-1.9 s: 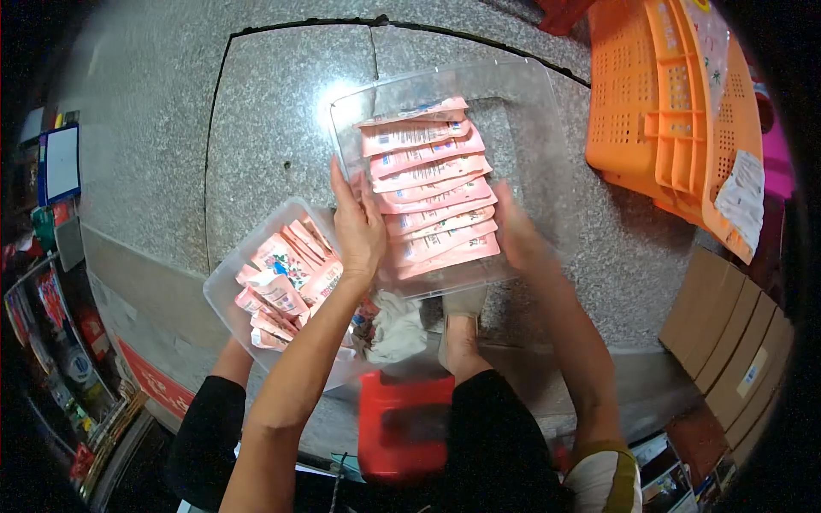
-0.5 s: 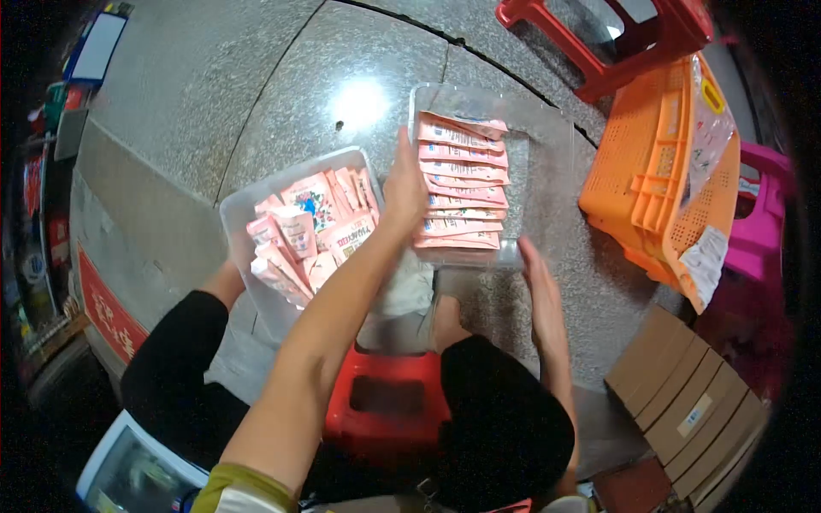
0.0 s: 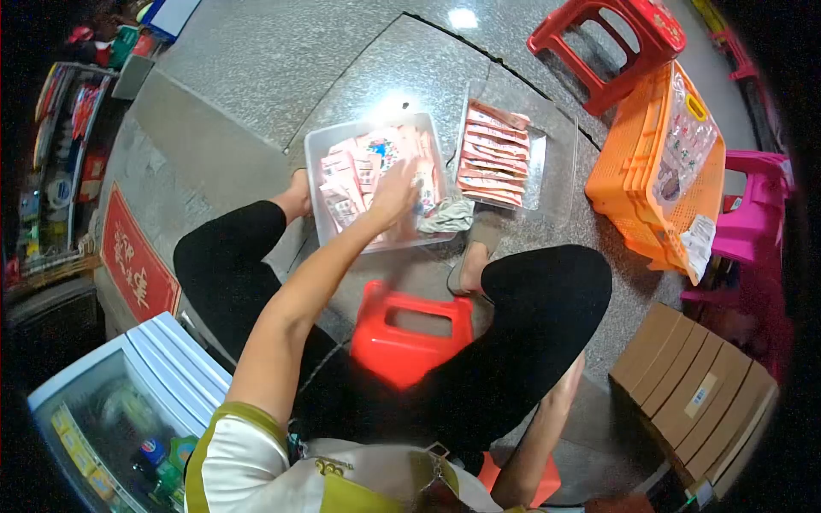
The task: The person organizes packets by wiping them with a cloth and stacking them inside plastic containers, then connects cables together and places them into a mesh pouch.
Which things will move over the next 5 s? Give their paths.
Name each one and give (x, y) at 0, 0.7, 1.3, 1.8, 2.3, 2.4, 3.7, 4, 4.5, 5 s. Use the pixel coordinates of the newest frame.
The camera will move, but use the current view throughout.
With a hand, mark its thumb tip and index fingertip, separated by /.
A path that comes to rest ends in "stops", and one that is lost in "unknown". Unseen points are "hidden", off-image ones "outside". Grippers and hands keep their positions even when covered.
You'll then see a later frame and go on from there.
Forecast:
grey wiping cloth: (448, 215) (448, 215) (423, 215) (433, 215) (456, 159) (454, 141) (423, 158) (429, 175) (420, 171) (432, 200)
pink floral refill pouch: hidden hidden (344, 195) (344, 201) (306, 192) (341, 180) (357, 159) (346, 156) (358, 164) (371, 183)
left hand: (411, 186)/(416, 156) (331, 204)/(333, 186) (340, 201)/(334, 197) (328, 190)/(321, 188) (282, 158)/(273, 181) (300, 146)/(290, 167) (318, 123)/(328, 125) (302, 119)/(329, 114) (349, 133)/(351, 143) (388, 163)/(380, 180)
right hand: (578, 332)/(567, 321) (556, 386)/(609, 372) (431, 220)/(428, 198) (441, 222)/(446, 211) (473, 164)/(462, 162) (477, 136)/(463, 136) (428, 144)/(430, 119) (421, 163)/(412, 153) (420, 216)/(430, 110) (399, 218)/(401, 163)

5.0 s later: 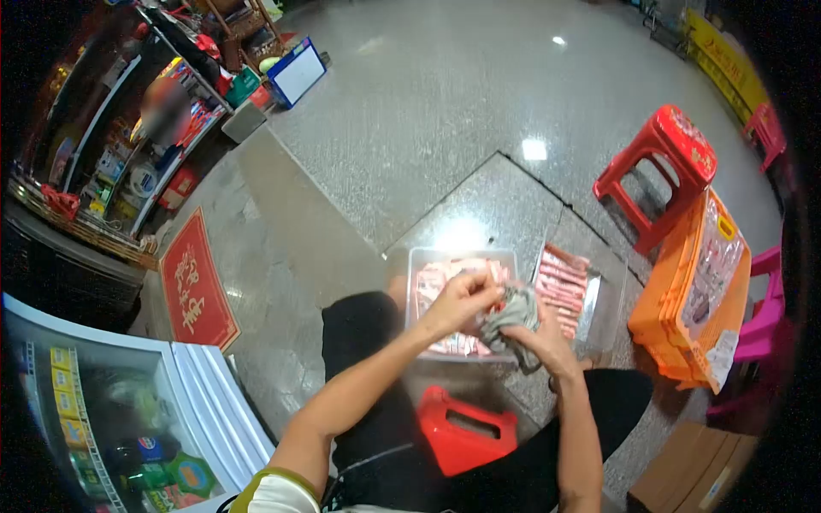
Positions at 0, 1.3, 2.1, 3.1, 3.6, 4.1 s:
grey wiping cloth: (512, 323) (527, 328) (532, 352) (540, 323) (513, 325) (576, 273)
pink floral refill pouch: (488, 303) (487, 308) (475, 323) (524, 268) (500, 278) (497, 272)
left hand: (502, 291)/(494, 302) (499, 290)/(495, 301) (477, 273)/(486, 273) (507, 288)/(512, 265) (481, 263)/(499, 264) (485, 261)/(500, 260)
right hand: (504, 330)/(508, 292) (515, 330)/(515, 315) (529, 352)/(521, 333) (542, 306)/(538, 292) (509, 326)/(507, 311) (567, 282)/(588, 262)

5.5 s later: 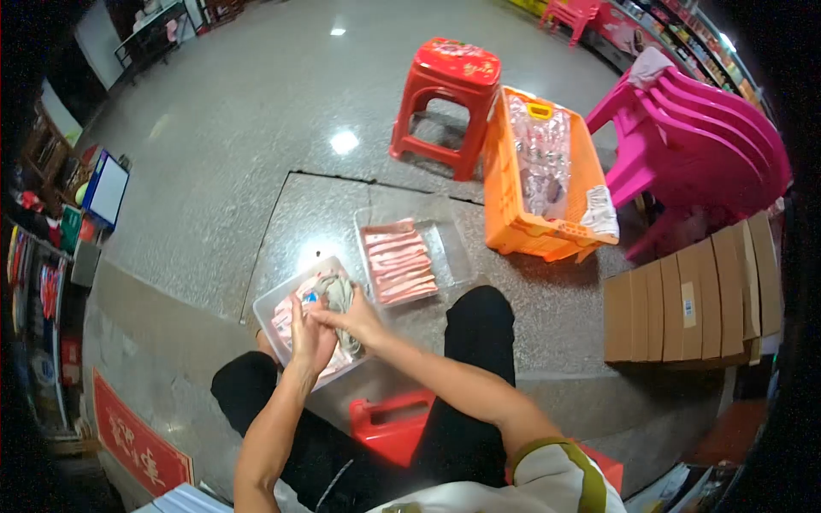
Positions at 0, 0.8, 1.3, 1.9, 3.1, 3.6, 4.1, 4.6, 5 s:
grey wiping cloth: (341, 305) (351, 328) (337, 290) (325, 293) (323, 338) (337, 270) (306, 273) (351, 280) (352, 290)
pink floral refill pouch: (312, 299) (338, 313) (331, 272) (322, 271) (311, 301) (305, 297) (322, 310) (306, 304) (311, 303)
left hand: (290, 292)/(334, 286) (338, 302)/(351, 299) (307, 291)/(301, 287) (305, 290)/(328, 294) (295, 293)/(314, 297) (273, 286)/(294, 269) (295, 297)/(325, 283) (259, 288)/(294, 270) (260, 285)/(298, 269)
right hand: (315, 314)/(343, 281) (351, 299)/(348, 294) (349, 256)/(341, 258) (337, 266)/(331, 265) (321, 322)/(319, 302) (349, 278)/(346, 260) (335, 274)/(329, 252) (357, 253)/(350, 247) (343, 292)/(351, 262)

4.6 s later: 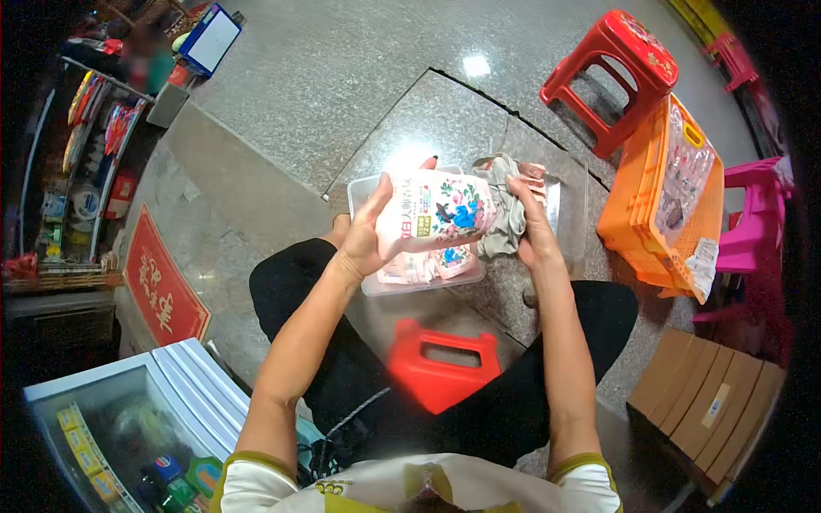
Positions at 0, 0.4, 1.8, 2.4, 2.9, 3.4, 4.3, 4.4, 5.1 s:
grey wiping cloth: (504, 208) (496, 216) (469, 207) (441, 198) (436, 246) (441, 248) (457, 281) stops
pink floral refill pouch: (436, 210) (438, 211) (364, 152) (381, 169) (385, 162) (396, 151) (457, 230) (461, 240) (479, 267)
left hand: (388, 171)/(434, 167) (393, 168)/(441, 168) (414, 180)/(403, 157) (386, 164)/(409, 154) (398, 172)/(421, 165) (417, 178)/(424, 168) (442, 266)/(453, 254) (443, 273)/(455, 262) (454, 275)/(470, 244)
right hand: (510, 181)/(499, 169) (480, 215)/(491, 186) (488, 171)/(466, 167) (439, 201)/(444, 179) (429, 235)/(423, 212) (433, 255)/(444, 239) (524, 210)/(483, 192) (523, 217)/(495, 202) (542, 278)/(542, 274)

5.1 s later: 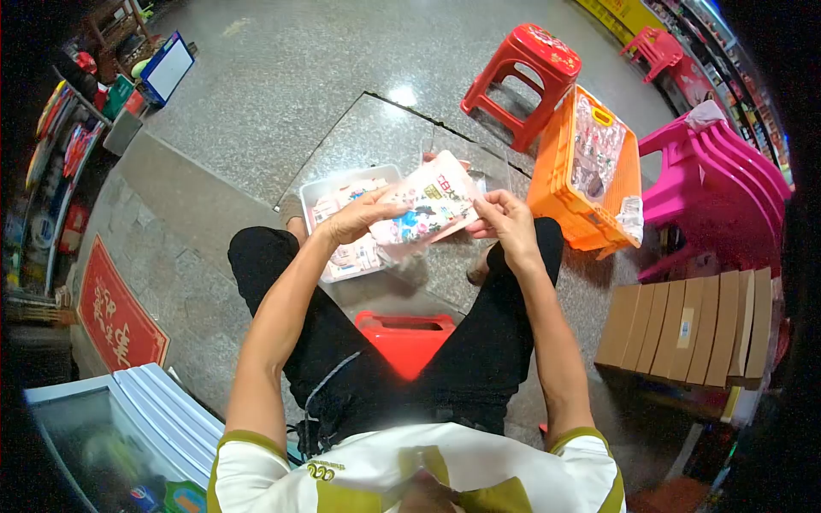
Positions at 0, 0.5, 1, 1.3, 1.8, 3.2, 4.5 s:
large clear plastic bin: (485, 180) (485, 180) (485, 180) (485, 180) (485, 180) (485, 180) (461, 182)
pink floral refill pouch: (426, 205) (412, 222) (440, 208) (485, 161) (446, 144) (442, 153) (457, 168)
left hand: (407, 210)/(415, 195) (397, 209)/(412, 195) (425, 175)/(451, 204) (453, 181)/(452, 176) (449, 169)/(448, 170) (438, 172)/(438, 170) (449, 178)/(449, 164)
right hand: (476, 201)/(476, 203) (454, 256)/(435, 210) (479, 204)/(458, 183) (510, 172)/(498, 159) (465, 151)/(454, 139) (454, 158)/(455, 151) (471, 174)/(457, 182)

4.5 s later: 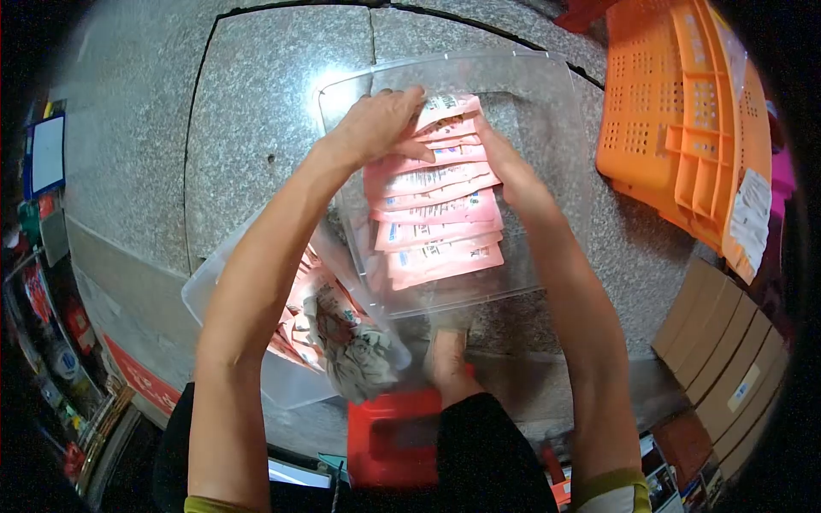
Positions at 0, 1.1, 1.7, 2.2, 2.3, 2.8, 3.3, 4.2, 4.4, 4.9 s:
large clear plastic bin: (455, 186) (442, 196) (445, 194) (442, 195) (440, 197) (444, 196) (441, 199) (452, 202) stops
pink floral refill pouch: (444, 109) (433, 135) (425, 134) (406, 127) (409, 128) (400, 132) stops
left hand: (426, 152)/(418, 108) (430, 177)/(406, 125) (412, 164)/(394, 132) (374, 159)/(369, 138) (375, 162)/(373, 134) (357, 160)/(356, 123) (327, 123)/(331, 118) (334, 121)/(333, 116) stops
right hand: (480, 116)/(451, 132) (480, 123)/(457, 126) (468, 131)/(444, 136) (447, 123)/(437, 131) (446, 122)/(431, 128) (486, 129)/(469, 122) (463, 133)/(455, 121) (479, 166)/(456, 162) (491, 157)/(465, 158) (470, 129)/(460, 121)

